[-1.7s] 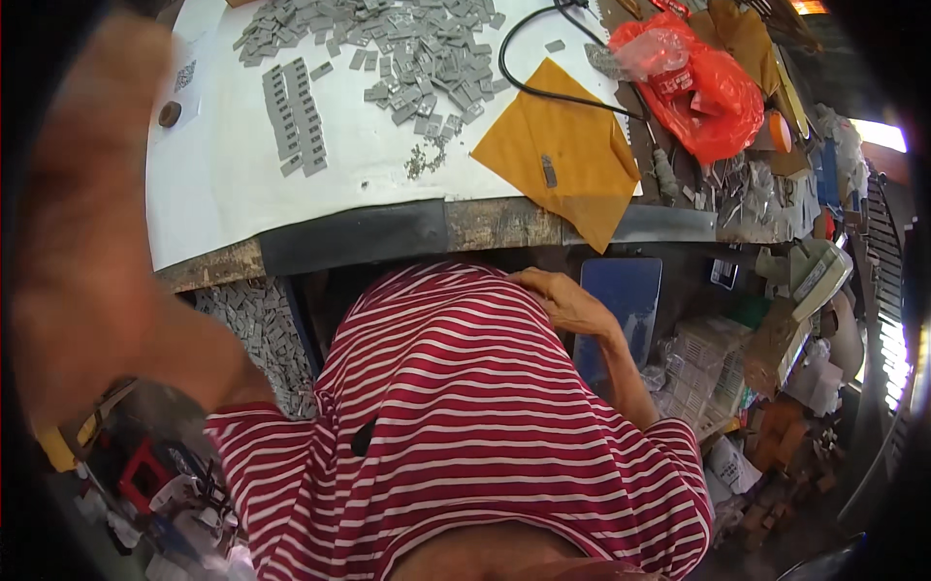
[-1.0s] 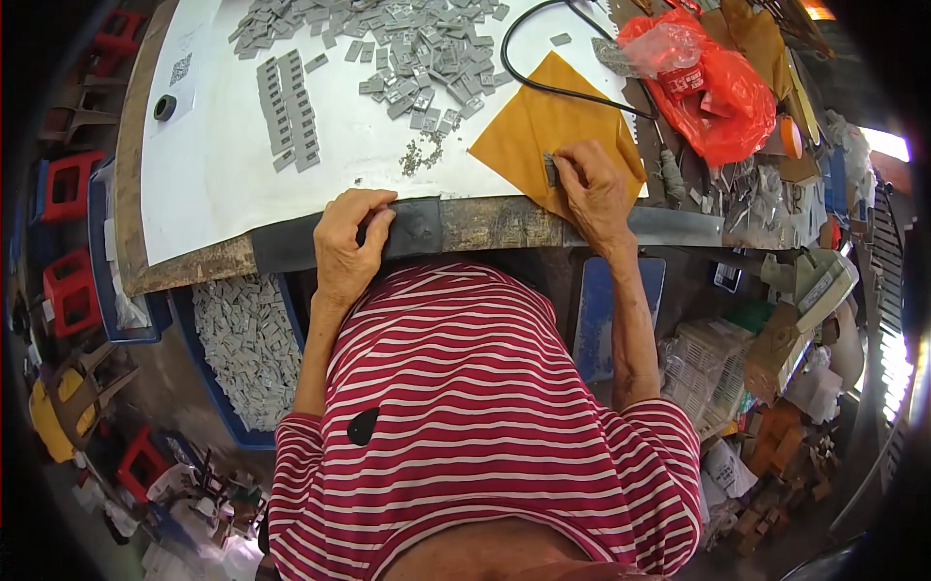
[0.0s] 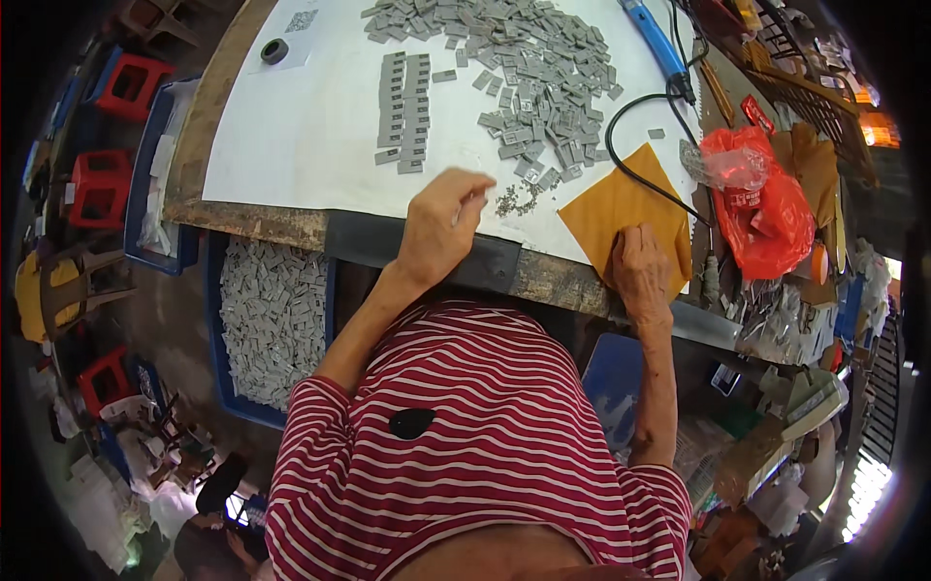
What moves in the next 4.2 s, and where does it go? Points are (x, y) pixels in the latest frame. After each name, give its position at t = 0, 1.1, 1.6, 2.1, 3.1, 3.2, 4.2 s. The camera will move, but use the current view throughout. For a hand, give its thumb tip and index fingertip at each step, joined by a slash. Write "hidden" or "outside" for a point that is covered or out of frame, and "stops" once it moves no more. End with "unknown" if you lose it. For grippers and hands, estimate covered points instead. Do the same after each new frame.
left hand: (481, 200)/(490, 185) (517, 113)/(508, 78) (535, 126)/(526, 90) (552, 130)/(542, 93) (482, 147)/(490, 121) (480, 148)/(487, 121) (513, 127)/(510, 122)
right hand: (625, 240)/(628, 244) (629, 236)/(633, 233) (634, 235)/(637, 232) (639, 233)/(635, 236) (651, 230)/(647, 233) (652, 232)/(647, 235) (640, 247)/(637, 245)

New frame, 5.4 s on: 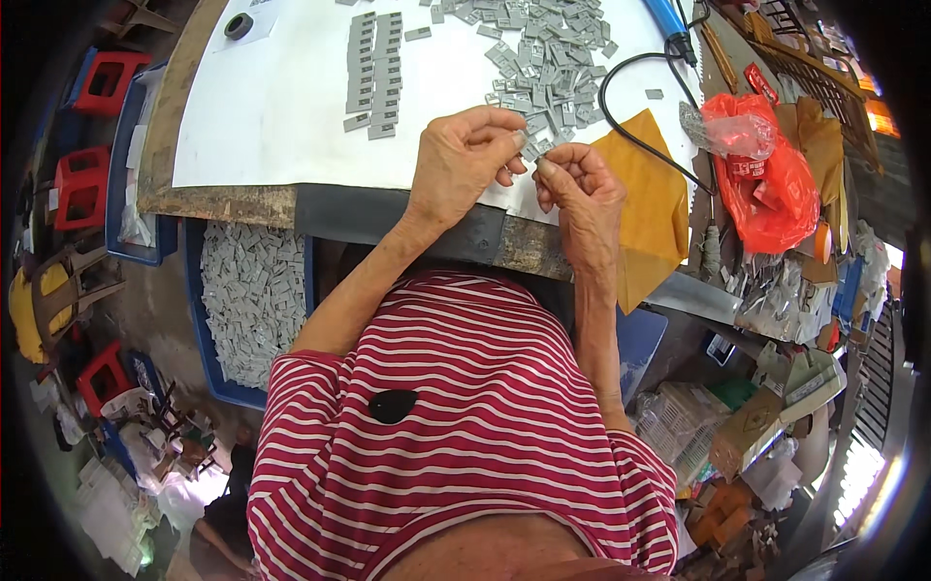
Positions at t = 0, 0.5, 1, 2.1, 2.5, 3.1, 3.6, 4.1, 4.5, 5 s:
left hand: (521, 140)/(524, 132) (519, 152)/(526, 142) (513, 153)/(521, 145) (506, 148)/(513, 143) (508, 151)/(515, 142) (511, 159)/(518, 139) (514, 162)/(517, 139) (517, 168)/(518, 144) (515, 165)/(518, 139) (512, 157)/(519, 149)
right hand: (545, 165)/(548, 157) (538, 165)/(540, 159) (532, 163)/(532, 159) (528, 156)/(529, 156) (526, 155)/(528, 155) (543, 150)/(533, 145) (542, 150)/(532, 145) (543, 152)/(536, 148) (540, 149)/(534, 145) (532, 152)/(532, 148)

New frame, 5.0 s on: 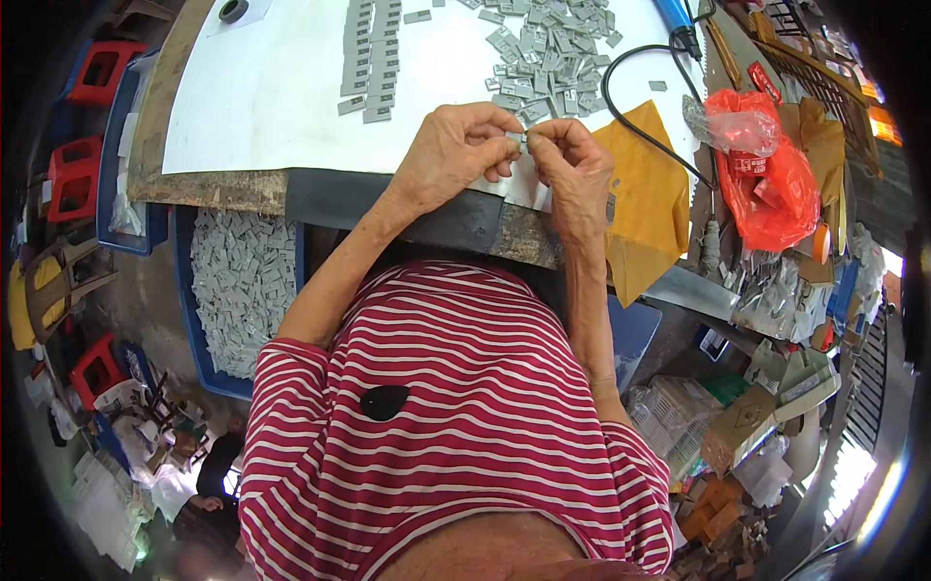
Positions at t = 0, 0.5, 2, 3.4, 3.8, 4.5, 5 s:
small grey plastic plate: (515, 138) (519, 144) (519, 132) (437, 38) (433, 31) hidden hidden
left hand: (512, 144)/(519, 136) (511, 140)/(515, 141) (512, 141)/(520, 120) (432, 47)/(431, 35) (429, 42)/(429, 30) (493, 46)/(482, 36) (502, 36)/(491, 28)
right hand: (532, 140)/(532, 136) (528, 145)/(531, 140) (527, 148)/(532, 129) (574, 181)/(580, 162) (572, 186)/(577, 168) (600, 193)/(606, 179) (639, 191)/(640, 186)

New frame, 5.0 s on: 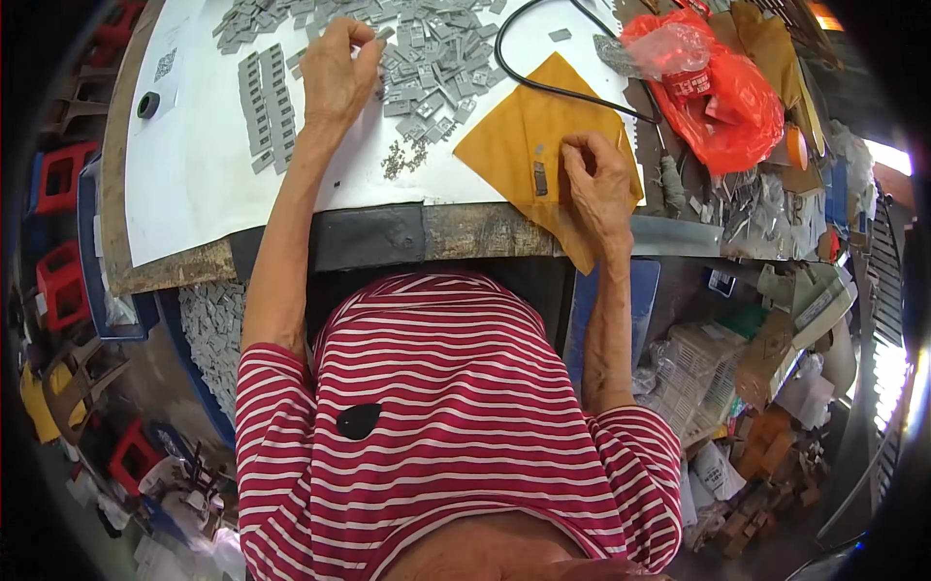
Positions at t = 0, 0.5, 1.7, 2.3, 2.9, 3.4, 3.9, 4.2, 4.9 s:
small grey plastic plate: (383, 35) (397, 125) (425, 164) (444, 169) (488, 153) (470, 153) (469, 156) stops
tiny metal clip: (540, 148) hidden (560, 123) (549, 128) (494, 141) (481, 148) hidden hidden hidden
left hand: (378, 46)/(368, 42) (388, 130)/(389, 120) (410, 162)/(414, 154) (431, 163)/(439, 155) (485, 154)/(488, 152) (461, 150)/(468, 156) (468, 171)/(468, 186) (474, 182)/(469, 193) (451, 162)/(457, 151)
right hand: (571, 149)/(571, 144) (548, 153)/(551, 146) (568, 121)/(566, 130) (558, 123)/(551, 129) (500, 140)/(501, 140) (496, 145)/(485, 148) (491, 161)/(486, 169) (492, 169)/(491, 176) (490, 157)/(492, 161)

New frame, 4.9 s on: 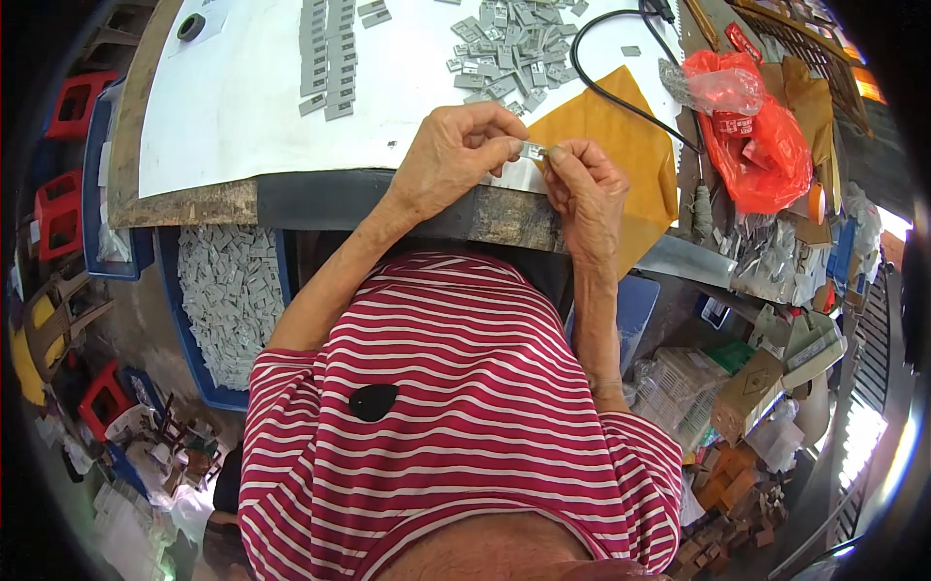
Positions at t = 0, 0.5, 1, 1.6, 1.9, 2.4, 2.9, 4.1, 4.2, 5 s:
small grey plastic plate: (531, 151) (534, 155) (527, 160) (517, 143) (497, 129) (399, 45) (391, 39) hidden hidden (375, 29)
left hand: (517, 147)/(523, 137) (521, 153)/(528, 146) (517, 156)/(522, 154) (508, 154)/(513, 132) (488, 139)/(493, 116) (397, 55)/(395, 44) (383, 50)/(384, 41) (449, 31)/(449, 27) (451, 29)/(448, 23) (433, 100)/(437, 87)
right hand: (556, 151)/(555, 155) (551, 153)/(548, 155) (541, 154)/(538, 154) (542, 142)/(534, 139) (526, 126)/(515, 120) (556, 147)/(544, 137) (576, 168)/(567, 156) (616, 166)/(613, 159) (614, 165)/(612, 159) (601, 171)/(605, 165)

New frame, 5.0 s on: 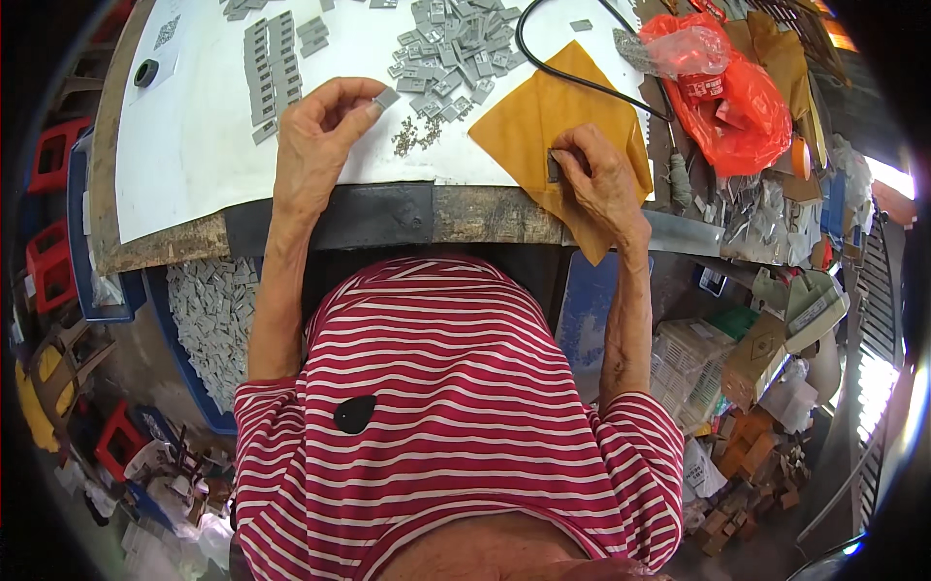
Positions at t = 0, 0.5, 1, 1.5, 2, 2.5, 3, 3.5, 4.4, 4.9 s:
small grey plastic plate: (386, 99) (392, 105) (418, 110) (447, 109) (458, 112) (457, 117) (441, 115) (449, 133) (452, 139) (457, 139)
tiny metal clip: hidden hidden (573, 134) (571, 120) (543, 128) (469, 110) (469, 120) (460, 135) (458, 141) (465, 136)
left hand: (376, 109)/(381, 94) (383, 115)/(388, 101) (411, 119)/(417, 104) (428, 108)/(443, 101) (443, 108)/(462, 98) (456, 128)/(471, 108) (434, 115)/(440, 113) (438, 120)/(447, 116) (439, 124)/(451, 124) (439, 129)/(455, 127)
right hand: (564, 153)/(568, 146) (565, 151)/(571, 147) (579, 135)/(584, 132) (577, 127)/(573, 117) (550, 128)/(547, 124) (480, 113)/(477, 109) (480, 120)/(478, 114) (466, 136)/(468, 128) (463, 140)/(465, 130) (478, 130)/(475, 128)

